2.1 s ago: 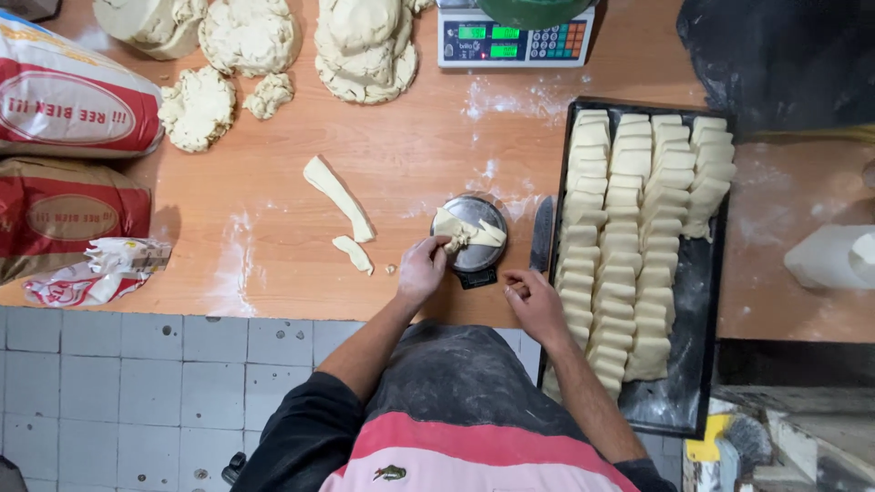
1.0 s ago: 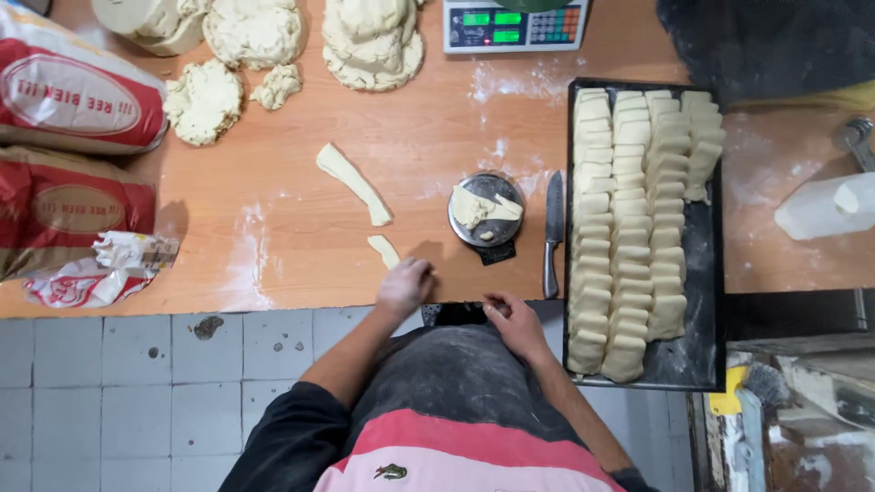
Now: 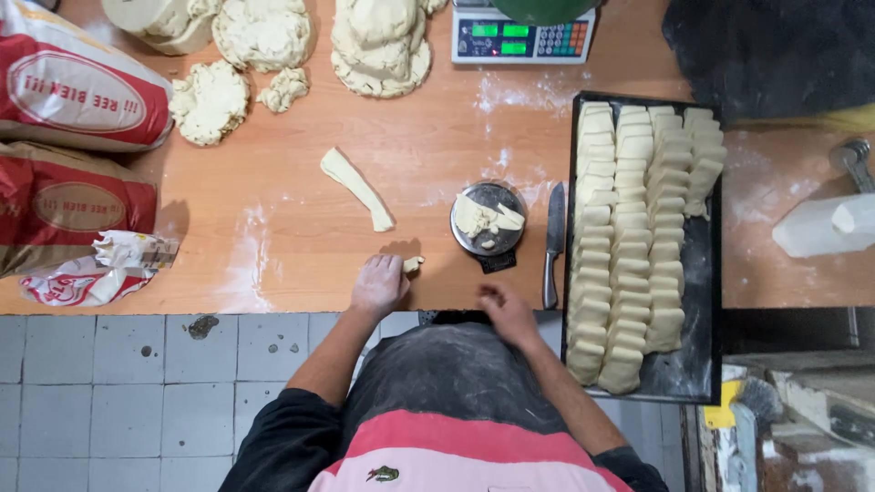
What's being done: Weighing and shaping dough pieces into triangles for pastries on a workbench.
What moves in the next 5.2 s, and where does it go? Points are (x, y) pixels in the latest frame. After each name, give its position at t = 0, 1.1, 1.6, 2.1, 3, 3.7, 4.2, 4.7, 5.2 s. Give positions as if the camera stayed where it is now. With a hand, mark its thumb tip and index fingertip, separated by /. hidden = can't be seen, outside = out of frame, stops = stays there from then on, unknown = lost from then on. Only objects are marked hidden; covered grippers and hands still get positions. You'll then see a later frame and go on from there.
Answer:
short dough scrap: (410, 264) (534, 265) (540, 277) (551, 284) (545, 252) hidden hidden hidden hidden
left hand: (402, 277)/(398, 267) (492, 319)/(498, 309) (513, 247)/(508, 238) (460, 288)/(455, 279) (506, 303)/(501, 295) (492, 307)/(487, 302) (493, 305)/(489, 301) (419, 224)/(400, 213) (401, 222)/(403, 218)
right hand: (485, 298)/(482, 286) (530, 270)/(534, 255) (538, 279)/(535, 273) (553, 286)/(551, 279) (547, 253)/(549, 240) (564, 261)/(566, 249) (566, 263)/(567, 253) (559, 274)/(561, 262) (514, 273)/(511, 261)

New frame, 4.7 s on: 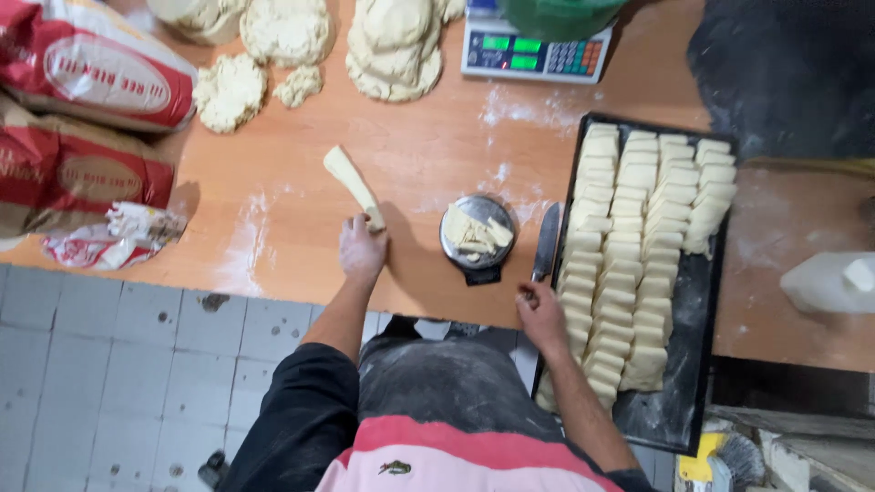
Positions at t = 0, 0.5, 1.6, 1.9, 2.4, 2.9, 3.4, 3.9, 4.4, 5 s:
small squarish dough bit: hidden hidden hidden hidden (358, 236) (445, 292) (502, 255) (491, 226) (491, 218) (491, 218)
left hand: (384, 230)/(367, 217) (367, 226)/(371, 222) (348, 201)/(354, 192) (344, 195)/(352, 179) (355, 200)/(355, 193) (389, 272)/(393, 268) (403, 296)/(407, 291) (414, 307)/(414, 303) (434, 305)/(434, 299) (443, 310)/(441, 305)
right hand: (519, 297)/(524, 285) (470, 291)/(470, 278) (357, 210)/(364, 195) (355, 201)/(360, 194) (343, 218)/(347, 225) (435, 290)/(448, 284) (501, 252)/(511, 249) (497, 221)/(501, 211) (557, 247)/(557, 240) (553, 253)/(553, 244)

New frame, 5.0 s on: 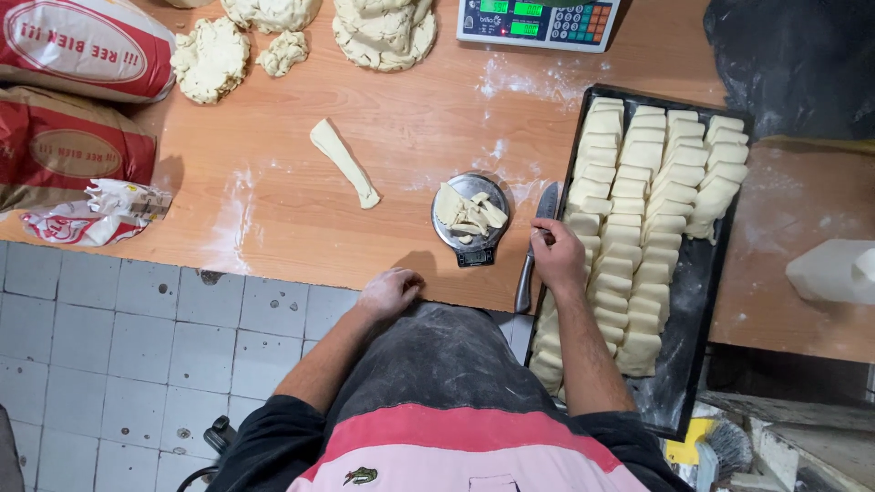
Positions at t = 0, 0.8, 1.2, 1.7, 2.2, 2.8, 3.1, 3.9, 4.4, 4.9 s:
triangular dough piece: (458, 208) (461, 209) (465, 219) (468, 209) (474, 197) (470, 208) (425, 231) (379, 256) (388, 257) (388, 258)
small oval dough bit: hidden hidden hidden hidden hidden hidden (418, 228) (372, 250) (380, 237) (387, 225)
left hand: (419, 289)/(418, 284) (433, 227)/(435, 218) (438, 211)/(443, 190) (445, 203)/(444, 188) (449, 188)/(450, 177) (446, 200)/(443, 183) (399, 228)/(398, 213) (352, 253)/(343, 225) (377, 251)/(375, 245) (386, 223)/(375, 220)
right hand: (536, 231)/(537, 222) (501, 227)/(508, 213) (480, 226)/(496, 210) (496, 215)/(503, 212) (516, 206)/(512, 196) (507, 206)/(510, 200) (462, 236)/(460, 228) (428, 269)/(434, 263) (440, 232)/(439, 225) (451, 238)/(460, 228)

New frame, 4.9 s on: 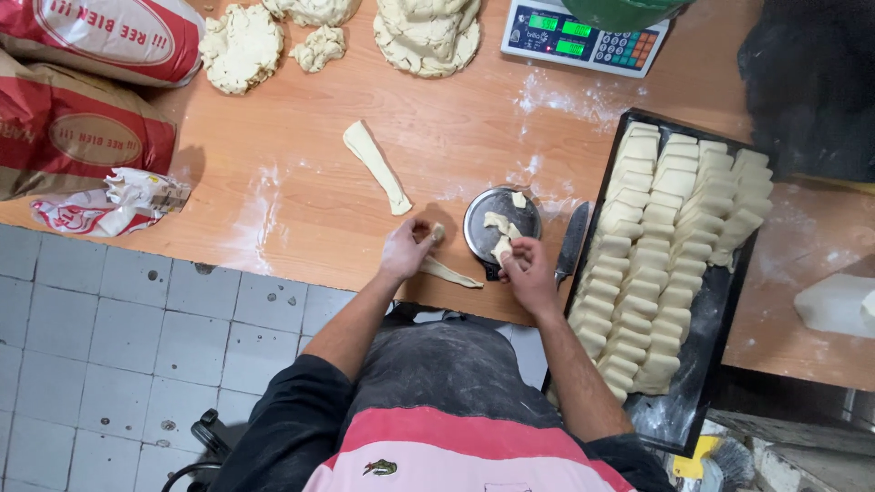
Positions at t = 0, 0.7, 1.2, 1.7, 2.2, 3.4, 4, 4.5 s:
triangular dough piece: (437, 268) (400, 262) (388, 255) (387, 245) (385, 244) (396, 243) (400, 252) (390, 247)
thin dough scrap: (502, 250) (400, 277) (392, 266) hidden hidden hidden hidden hidden
left hand: (440, 232)/(426, 227) (394, 276)/(391, 268) (384, 269)/(376, 266) (381, 272)/(386, 258) (385, 278)/(394, 258) (410, 287)/(414, 260) (418, 290)/(424, 265) (402, 273)/(406, 257)
right hand: (508, 254)/(517, 244) (407, 285)/(408, 278) (402, 271)/(399, 265) (402, 268)/(397, 260) (403, 265)/(402, 261) (426, 276)/(422, 262) (495, 232)/(506, 210) (491, 222)/(497, 208)

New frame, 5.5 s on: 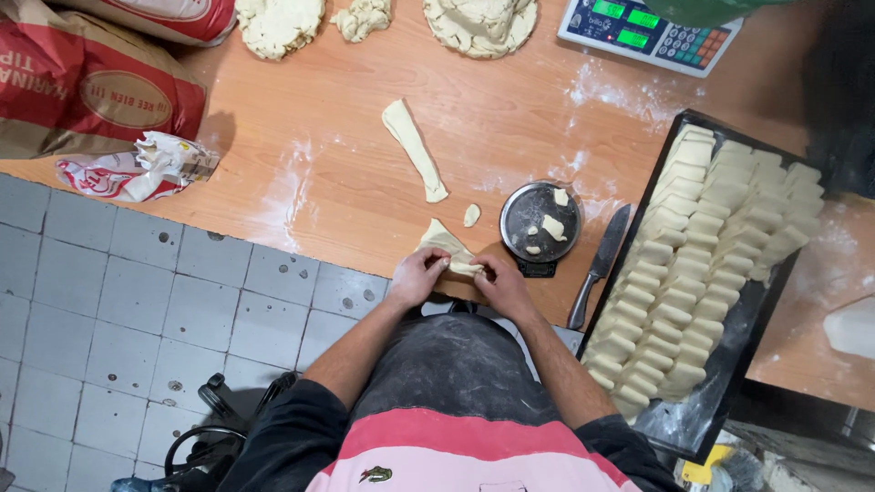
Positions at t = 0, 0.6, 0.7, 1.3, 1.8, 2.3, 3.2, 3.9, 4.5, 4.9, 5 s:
triangular dough piece: (448, 247) (451, 242) (451, 242) (451, 242) (456, 247) (462, 245) (475, 237) (474, 237) (474, 236) (485, 233) (485, 234)
left hand: (447, 260)/(444, 256) (455, 255)/(461, 244) (468, 270)/(469, 258) (435, 240)/(435, 227) (454, 256)/(451, 251) (470, 267)/(470, 263) (468, 262)/(471, 255) (482, 274)/(492, 263) (489, 301)/(502, 272) (491, 304)/(510, 268) (495, 305)/(508, 268)
right hand: (476, 276)/(474, 263) (476, 267)/(479, 254) (473, 271)/(474, 257) (508, 263)/(507, 259) (481, 272)/(480, 270) (509, 286)/(515, 281) (512, 282)/(515, 276) stops

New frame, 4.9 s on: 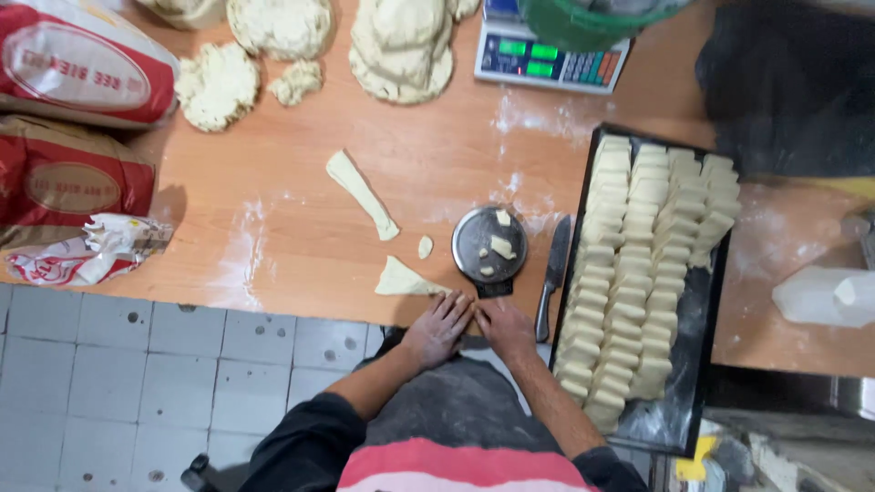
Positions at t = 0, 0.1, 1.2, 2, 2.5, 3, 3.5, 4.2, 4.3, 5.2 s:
left hand: (460, 340)/(471, 302) (464, 341)/(469, 302) (434, 331)/(424, 285) (432, 321)/(431, 294) (464, 347)/(478, 309) (464, 349)/(480, 312) (472, 322)/(477, 312) (471, 320)/(481, 308) (471, 322)/(481, 309) (472, 323)/(475, 314)

